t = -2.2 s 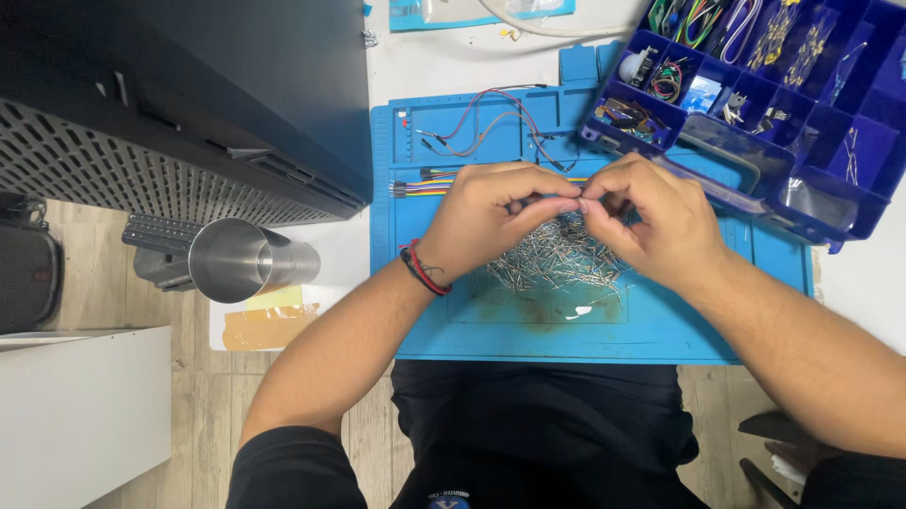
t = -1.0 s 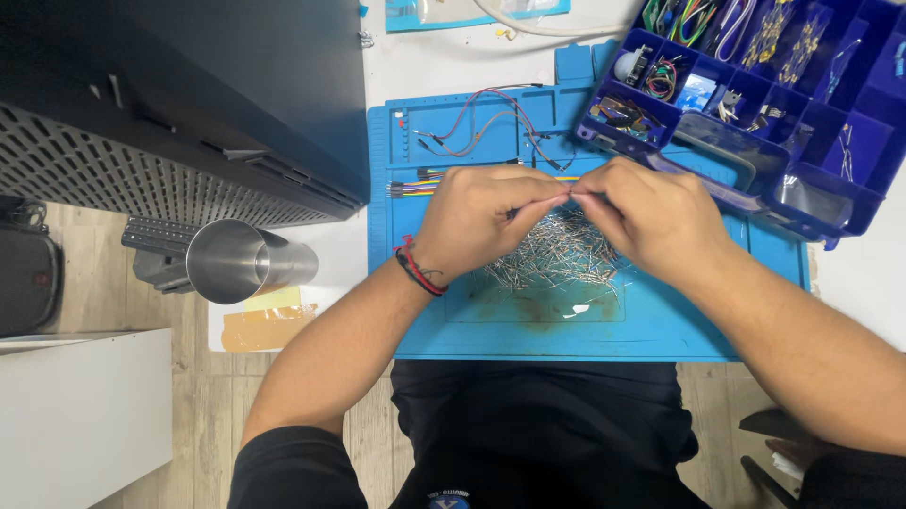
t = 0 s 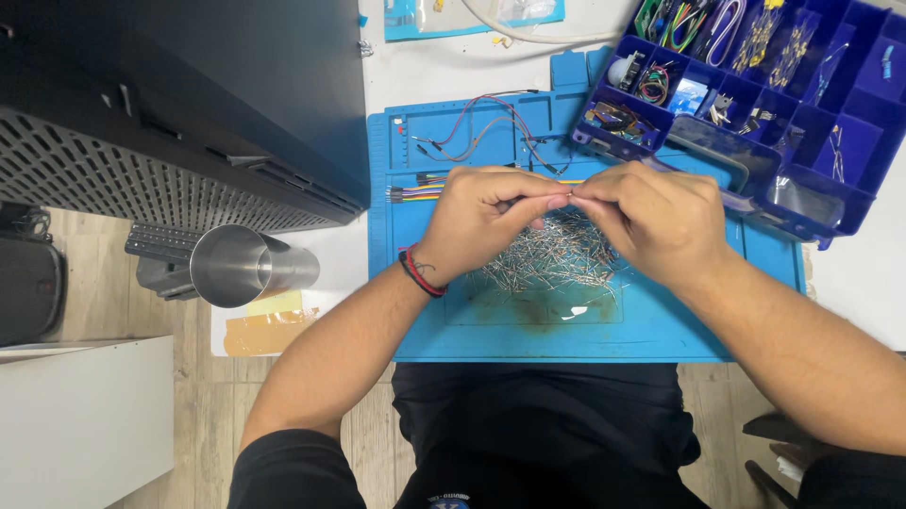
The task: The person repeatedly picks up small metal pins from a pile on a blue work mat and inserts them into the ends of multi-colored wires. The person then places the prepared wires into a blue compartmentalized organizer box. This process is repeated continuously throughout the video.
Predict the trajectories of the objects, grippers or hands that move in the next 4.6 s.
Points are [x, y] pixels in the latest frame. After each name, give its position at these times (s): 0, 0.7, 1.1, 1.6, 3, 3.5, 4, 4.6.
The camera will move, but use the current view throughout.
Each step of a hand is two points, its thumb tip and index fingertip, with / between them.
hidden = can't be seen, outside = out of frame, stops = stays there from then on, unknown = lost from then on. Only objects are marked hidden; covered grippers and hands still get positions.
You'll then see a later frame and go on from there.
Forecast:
orange jumper wire: [481, 136] [481, 136] [481, 136] [481, 136] [481, 136] [481, 136] [481, 136] [508, 139]
left hand: [557, 199]/[568, 191] [553, 197]/[557, 193] [551, 202]/[558, 196] [530, 159]/[540, 165] [511, 305]/[498, 261] [326, 449]/[336, 392] [363, 464]/[357, 404] [478, 145]/[448, 109]
right hand: [575, 189]/[580, 196] [583, 186]/[586, 189] [596, 178]/[591, 194] [767, 74]/[786, 98] [806, 88]/[835, 64] outside/[892, 269] outside/[904, 298] [527, 245]/[529, 234]

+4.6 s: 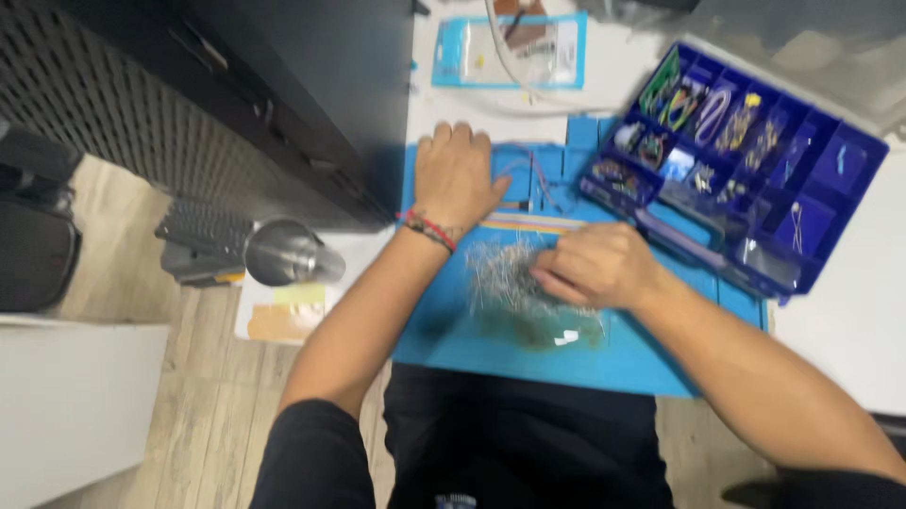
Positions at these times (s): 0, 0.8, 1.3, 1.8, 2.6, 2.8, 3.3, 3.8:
orange jumper wire: [533, 177] [564, 185] [603, 213] [583, 218] [605, 217] [614, 235] [556, 177] [582, 196]
left hand: [502, 187]/[481, 154] [558, 201]/[552, 185] [584, 262]/[594, 258] [583, 259]/[594, 255] [561, 218]/[589, 210] [579, 266]/[596, 271] [554, 195]/[568, 179] [562, 212]/[588, 206]
right hand: [536, 273]/[539, 265] [567, 227]/[559, 201] [608, 209]/[597, 173] [570, 215]/[553, 209] [640, 262]/[642, 269] [681, 219]/[682, 221] [562, 227]/[566, 219] [586, 208]/[582, 209]

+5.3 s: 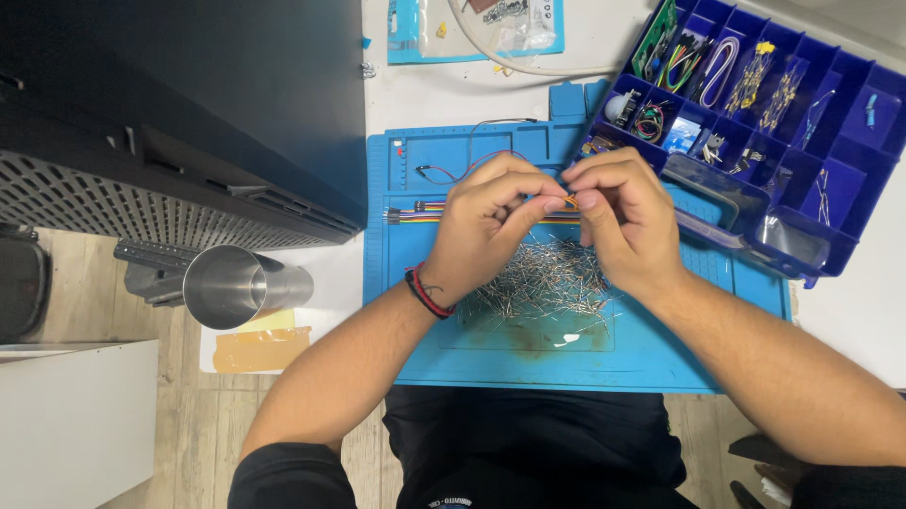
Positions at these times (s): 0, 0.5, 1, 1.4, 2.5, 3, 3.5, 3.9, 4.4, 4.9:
orange jumper wire: [569, 199] [566, 194] [571, 202] [565, 191] [574, 182] [660, 116] [650, 115] [647, 114] [646, 116] [652, 120]
red jumper wire: [486, 157] [486, 157] [486, 157] [486, 157] [486, 157] [486, 157] [486, 157] [486, 157] [486, 157] [507, 155]
left hand: [558, 197]/[562, 190] [554, 192]/[557, 187] [558, 192]/[564, 190] [554, 198]/[558, 186] [535, 182]/[553, 170] [518, 185]/[547, 176] [499, 187]/[538, 174] [501, 187]/[537, 176] [468, 164]/[498, 147] [467, 160]/[462, 164]
right hand: [593, 186]/[581, 188] [579, 202]/[580, 166] [567, 216]/[580, 182] [573, 191]/[571, 186] [597, 175]/[594, 175] [678, 102]/[677, 92] [649, 141]/[654, 132] [630, 165]/[647, 128] [639, 163]/[652, 132] [571, 187]/[579, 169]

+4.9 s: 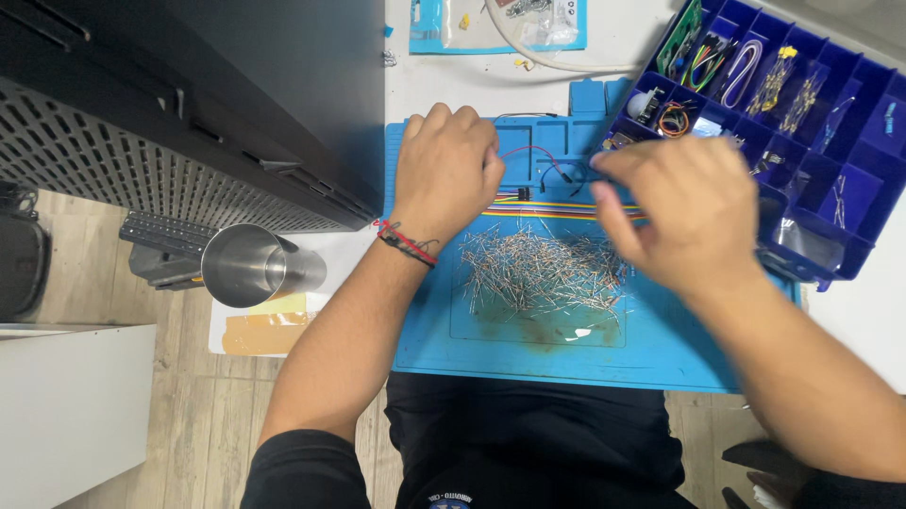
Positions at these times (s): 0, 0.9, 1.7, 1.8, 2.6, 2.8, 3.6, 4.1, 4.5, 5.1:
red jumper wire: [528, 148] [620, 179] [594, 178] [577, 162] [615, 209] [652, 232] [586, 166] [598, 196] [597, 192] [605, 194]
left hand: [488, 152]/[483, 156] [582, 209]/[579, 201] [591, 268]/[609, 267] [566, 245]/[581, 245] [578, 195]/[597, 187] [607, 266]/[622, 259] [575, 179]/[594, 160] [579, 201]/[609, 189] [579, 199]/[593, 182] [586, 196]/[595, 189]
right hand: [596, 179]/[605, 162] [615, 198]/[648, 137] [618, 185]/[610, 146] [594, 194]/[581, 154] [660, 249]/[671, 258] [706, 192]/[714, 206] [595, 190]/[596, 186] [597, 184]/[596, 184] [605, 189]/[605, 190] [615, 182]/[613, 177]

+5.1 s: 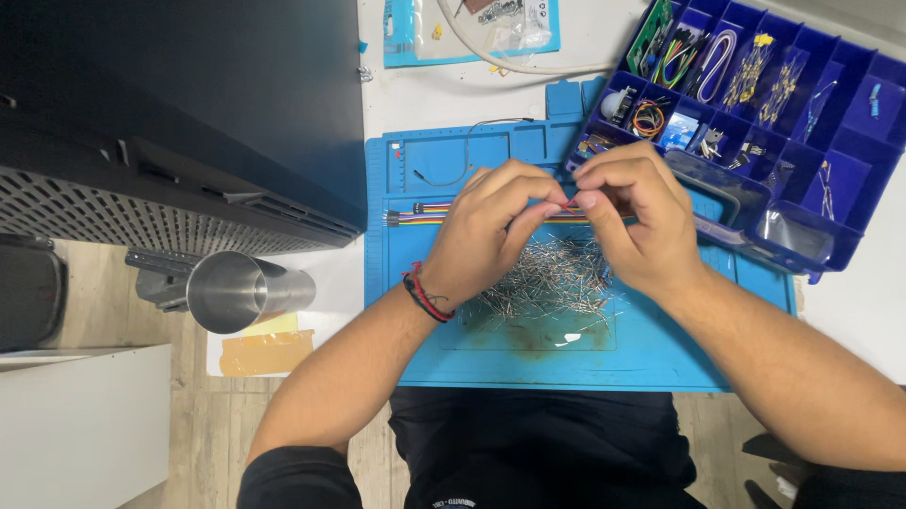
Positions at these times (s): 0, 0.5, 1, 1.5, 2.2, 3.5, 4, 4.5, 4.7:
red jumper wire: [572, 204] [558, 197] [564, 194] [570, 193] [557, 180] [635, 117] [645, 108] [638, 118] [639, 118]
left hand: [556, 205]/[564, 198] [549, 192]/[552, 187] [553, 194]/[569, 182] [548, 200]/[565, 193] [542, 187]/[545, 165] [549, 200]/[554, 187] [549, 201]/[554, 188] [507, 167]/[510, 146] [461, 160]/[463, 143]
right hand: [585, 189]/[584, 184] [564, 218]/[566, 176] [572, 191]/[574, 187] [576, 191]/[573, 199] [557, 193]/[565, 182] [670, 134]/[651, 92] [618, 142]/[641, 112] [610, 157]/[647, 114] [602, 158]/[644, 118]

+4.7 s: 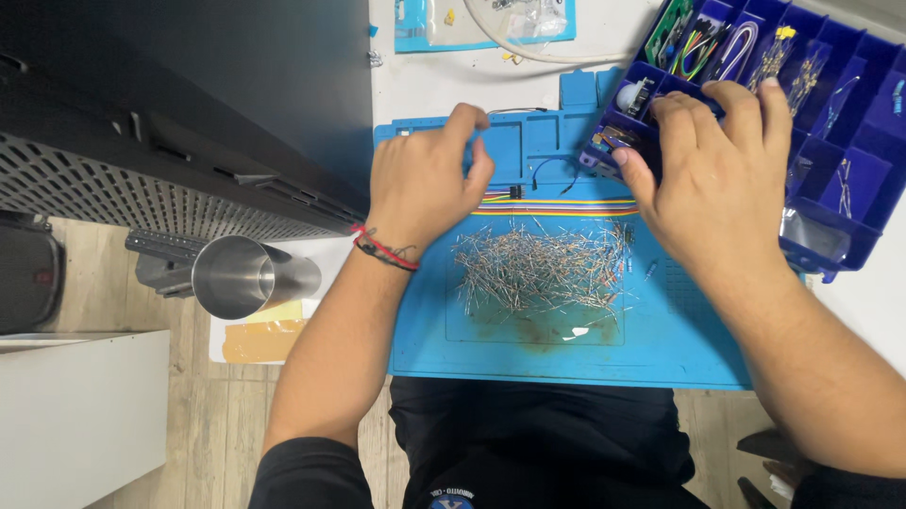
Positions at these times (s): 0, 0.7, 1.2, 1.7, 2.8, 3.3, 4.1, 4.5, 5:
gray jumper wire: [491, 112] [477, 119] [511, 145] [626, 171] [527, 135] [653, 219] [591, 165] [593, 200] [610, 205]
left hand: [474, 149]/[477, 132] [469, 151]/[458, 162] [510, 148]/[509, 144] [585, 238]/[589, 222] [507, 154]/[528, 135] [585, 264]/[603, 277] [563, 185]/[589, 166] [569, 205]/[596, 210] [577, 221]/[598, 209]
right hand: [619, 150]/[663, 110] [618, 154]/[649, 115] [569, 209]/[581, 164] [616, 184]/[621, 124] [607, 257]/[601, 254] [673, 169]/[650, 159] [585, 206]/[585, 205] [584, 195]/[579, 192] [584, 209]/[582, 201]

